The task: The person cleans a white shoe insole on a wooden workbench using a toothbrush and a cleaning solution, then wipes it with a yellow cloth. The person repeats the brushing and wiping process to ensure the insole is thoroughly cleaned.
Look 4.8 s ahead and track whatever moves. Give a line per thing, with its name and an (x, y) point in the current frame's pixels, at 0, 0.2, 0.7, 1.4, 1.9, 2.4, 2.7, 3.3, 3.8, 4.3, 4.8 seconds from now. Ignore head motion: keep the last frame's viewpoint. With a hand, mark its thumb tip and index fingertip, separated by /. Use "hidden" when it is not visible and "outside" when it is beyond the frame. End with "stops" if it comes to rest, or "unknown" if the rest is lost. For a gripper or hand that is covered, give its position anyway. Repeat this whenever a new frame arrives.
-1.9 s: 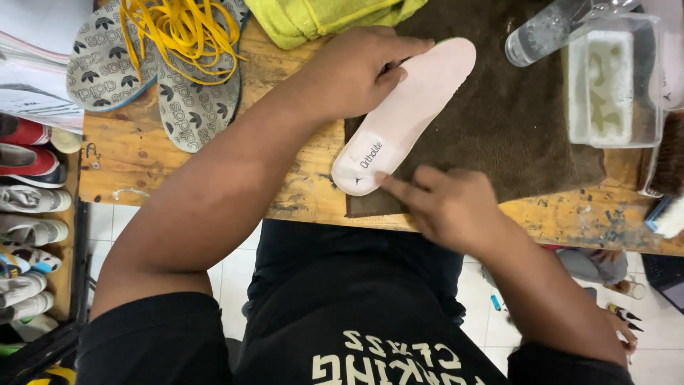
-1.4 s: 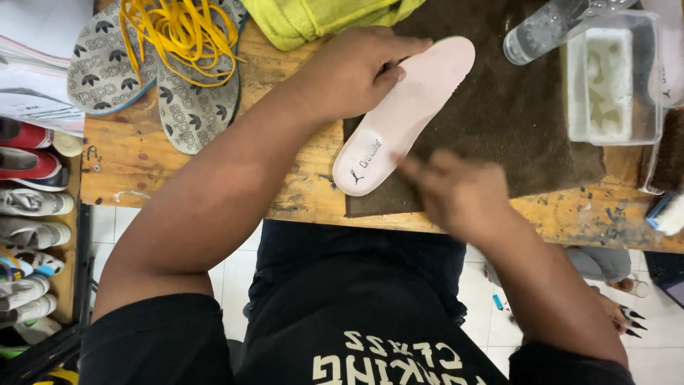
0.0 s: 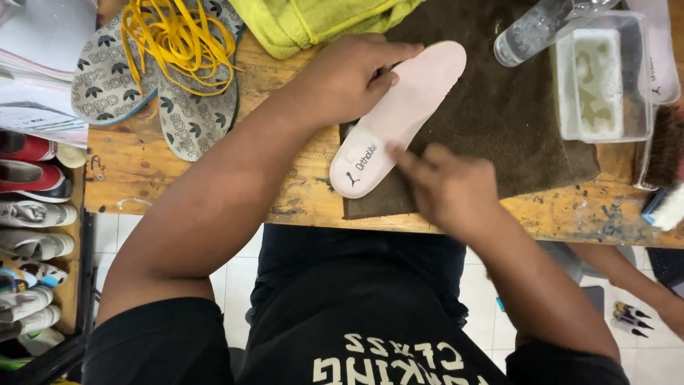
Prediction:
clear toothbrush with white bristles: (389, 149) (384, 173) (625, 131) (612, 116) (579, 127) (404, 160) (379, 183) (397, 168) (382, 167) (378, 171) (386, 152)
right hand: (418, 174)/(391, 144) (425, 186)/(387, 173) (634, 157)/(627, 135) (634, 145)/(612, 119) (605, 170)/(588, 130) (436, 190)/(407, 160) (403, 203)/(381, 183) (431, 188)/(399, 167) (414, 189)/(382, 165) (409, 189)/(379, 170) (416, 168)/(386, 150)

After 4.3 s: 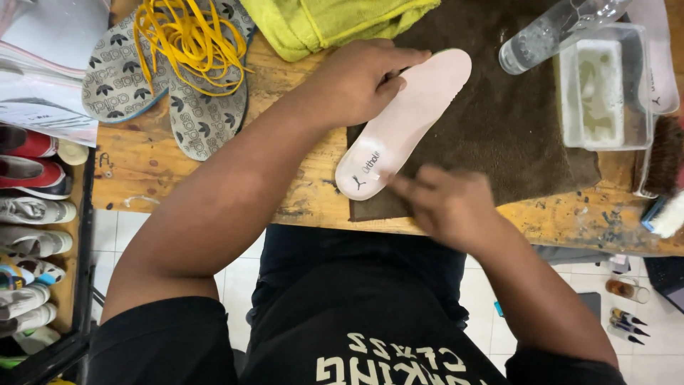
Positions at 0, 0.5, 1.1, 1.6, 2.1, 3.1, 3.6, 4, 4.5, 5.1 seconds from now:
clear toothbrush with white bristles: (384, 174) (393, 155) (394, 184) (418, 167) (404, 174) (395, 161) (391, 162) (402, 152) (396, 178) (416, 168)
right hand: (414, 193)/(385, 174) (422, 171)/(393, 154) (425, 200)/(398, 184) (454, 183)/(425, 167) (435, 194)/(406, 175) (425, 181)/(396, 160) (423, 185)/(391, 160) (430, 169)/(401, 149) (424, 200)/(398, 180) (444, 187)/(423, 167)

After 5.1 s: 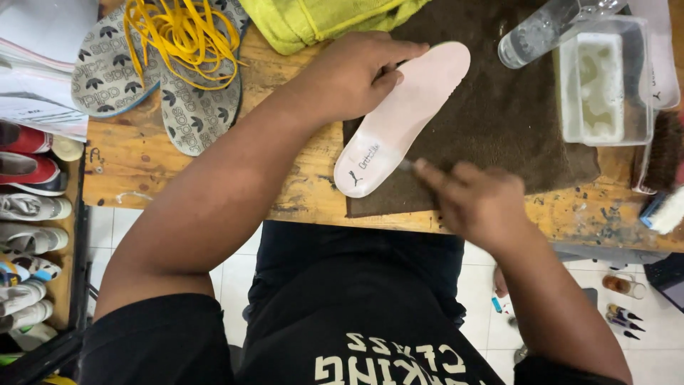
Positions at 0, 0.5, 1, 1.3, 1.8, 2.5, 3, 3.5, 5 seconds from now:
clear toothbrush with white bristles: (411, 165) (417, 163) (383, 183) (395, 166) (399, 143) (387, 157) (371, 177) (396, 166) (501, 97)
yellow cloth: (324, 17) (324, 17) (324, 17) (324, 17) (324, 17) (324, 17) (324, 17) (324, 17) outside
left hand: (399, 73)/(428, 46) (399, 72)/(427, 45) (396, 73)/(425, 45) (398, 74)/(427, 46) (399, 74)/(428, 46) (398, 73)/(427, 45) (395, 72)/(426, 46) (397, 74)/(426, 48) (332, 8)/outside
right hand: (440, 184)/(419, 164) (444, 181)/(426, 164) (404, 202)/(385, 180) (423, 180)/(391, 163) (429, 157)/(401, 141) (419, 175)/(389, 153) (396, 192)/(372, 176) (427, 177)/(393, 161) (508, 132)/(512, 103)

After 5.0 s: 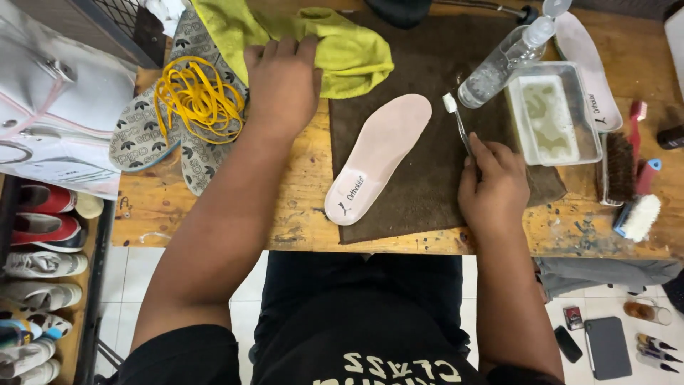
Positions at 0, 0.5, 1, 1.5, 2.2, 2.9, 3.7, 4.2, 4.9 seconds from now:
yellow cloth: (305, 48) (355, 47) (476, 192) (402, 159) (414, 184) (407, 194) (411, 201) (410, 183) (401, 187)
left hand: (317, 76)/(313, 42) (314, 61)/(309, 37) (431, 161)/(435, 146) (380, 117)/(387, 79) (370, 143)/(371, 66) (375, 146)/(369, 69) stops
right hand: (474, 160)/(472, 136) (472, 159)/(480, 137) (518, 211)/(564, 202) (408, 178)/(412, 129) (364, 193)/(347, 163) (348, 231)/(328, 210) (364, 240)/(360, 243) (356, 197)/(351, 173) (371, 198)/(376, 176)

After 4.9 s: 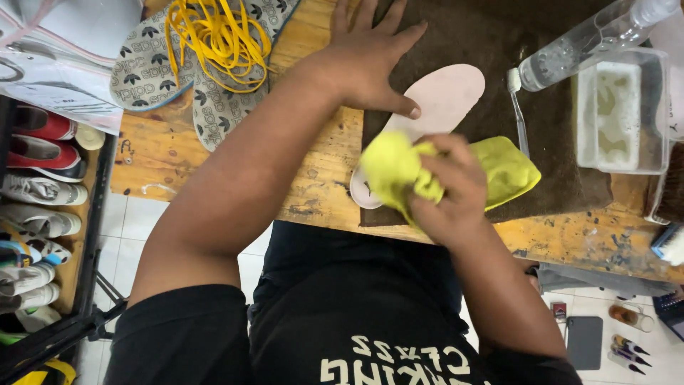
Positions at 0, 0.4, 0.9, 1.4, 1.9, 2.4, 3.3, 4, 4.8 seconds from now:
yellow cloth: (444, 173) (445, 165) (454, 176) (445, 166) (447, 174) (440, 161) (454, 177) (505, 164) (350, 41)
left hand: (417, 119)/(424, 24) (415, 116)/(422, 22) (416, 118)/(425, 23) (416, 118)/(423, 24) (416, 115)/(424, 24) (416, 116)/(424, 24) (420, 114)/(427, 29) (472, 201)/(486, 160) outside/(350, 2)
right hand: (405, 180)/(418, 156) (378, 179)/(377, 149) (385, 196)/(371, 190) (401, 170)/(396, 143) (385, 192)/(368, 180) (418, 161)/(411, 142) (456, 187)/(451, 165) (498, 179)/(541, 145) (565, 178)/(572, 139)

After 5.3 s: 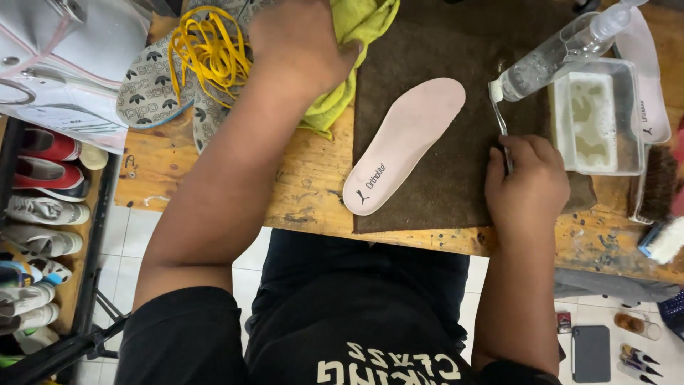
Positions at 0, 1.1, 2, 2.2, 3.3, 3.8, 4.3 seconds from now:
clear toothbrush with white bristles: (503, 130) (615, 158) (404, 196) (389, 203) (401, 170) (386, 195) (406, 177)
yellow cloth: (344, 59) (310, 51) stops
left hand: (363, 44)/(318, 28) (398, 108)/(393, 93) stops
right hand: (502, 152)/(503, 141) (622, 183)/(620, 163) (424, 216)/(405, 195) (425, 207)/(396, 187) (443, 191)/(404, 170) (421, 207)/(386, 193) (444, 197)/(410, 177)

